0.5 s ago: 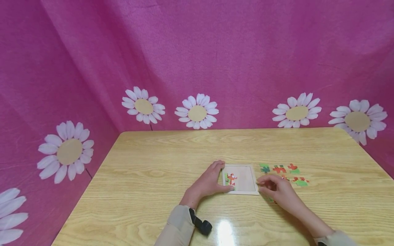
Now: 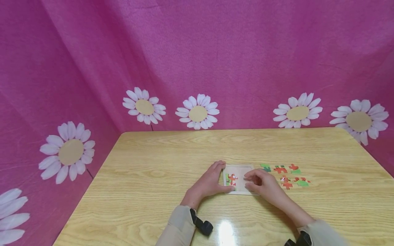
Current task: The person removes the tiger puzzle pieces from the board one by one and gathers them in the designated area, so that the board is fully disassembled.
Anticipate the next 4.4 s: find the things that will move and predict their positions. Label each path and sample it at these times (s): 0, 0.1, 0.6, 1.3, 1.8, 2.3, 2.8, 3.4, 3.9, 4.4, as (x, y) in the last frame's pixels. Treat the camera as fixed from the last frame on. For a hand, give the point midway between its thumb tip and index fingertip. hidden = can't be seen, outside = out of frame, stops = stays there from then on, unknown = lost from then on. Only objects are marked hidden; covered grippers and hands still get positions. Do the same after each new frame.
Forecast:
orange, white and green tiger puzzle piece: (232, 179) (232, 179) (232, 179) (231, 179) (231, 178) (231, 177) (232, 178) (234, 178) (239, 178) (245, 180)
right hand: (245, 178) (243, 177) (235, 174) (234, 175) (234, 174) (235, 173) (235, 173) (239, 172) (243, 173) (249, 174)

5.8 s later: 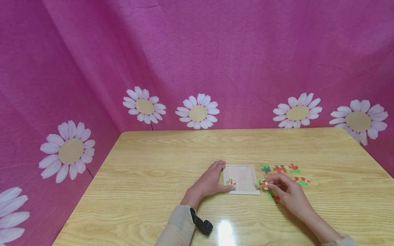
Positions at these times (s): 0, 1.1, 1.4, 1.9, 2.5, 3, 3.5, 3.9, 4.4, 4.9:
orange, white and green tiger puzzle piece: (262, 184) (276, 188) (279, 190) (284, 192) (289, 194) stops
right hand: (266, 180) (279, 183) (283, 184) (288, 187) (292, 189) stops

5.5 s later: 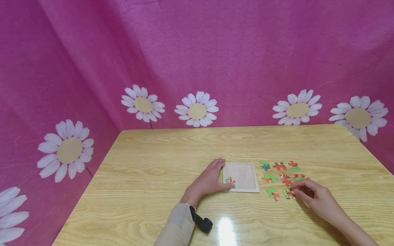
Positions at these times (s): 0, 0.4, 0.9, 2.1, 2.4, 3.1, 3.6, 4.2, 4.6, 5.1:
right hand: (290, 185) (282, 182) (267, 180) (234, 178) (233, 178) (232, 179) (233, 179) (233, 178) (233, 177) (236, 175)

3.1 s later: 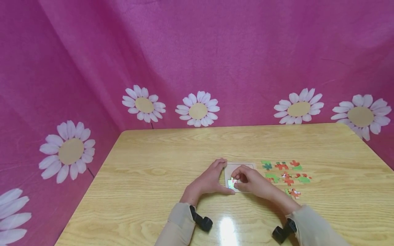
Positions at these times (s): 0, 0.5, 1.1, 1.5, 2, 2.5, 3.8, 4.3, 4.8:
green corner puzzle piece: (232, 184) (232, 184) (233, 183) (233, 182) (236, 181) (240, 181) (266, 183) (275, 185) (287, 187)
right hand: (234, 179) (235, 178) (235, 178) (235, 177) (238, 174) (242, 175) (266, 175) (276, 177) (287, 179)

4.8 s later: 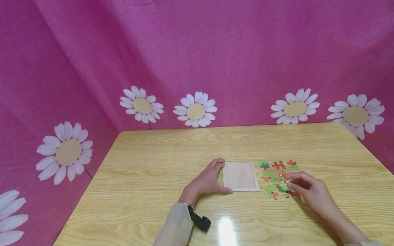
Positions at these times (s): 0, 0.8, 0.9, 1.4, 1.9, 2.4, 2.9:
green corner puzzle piece: (284, 186) (300, 189) (302, 190) (307, 191) stops
right hand: (284, 178) (300, 180) (302, 180) (307, 182) (305, 183) stops

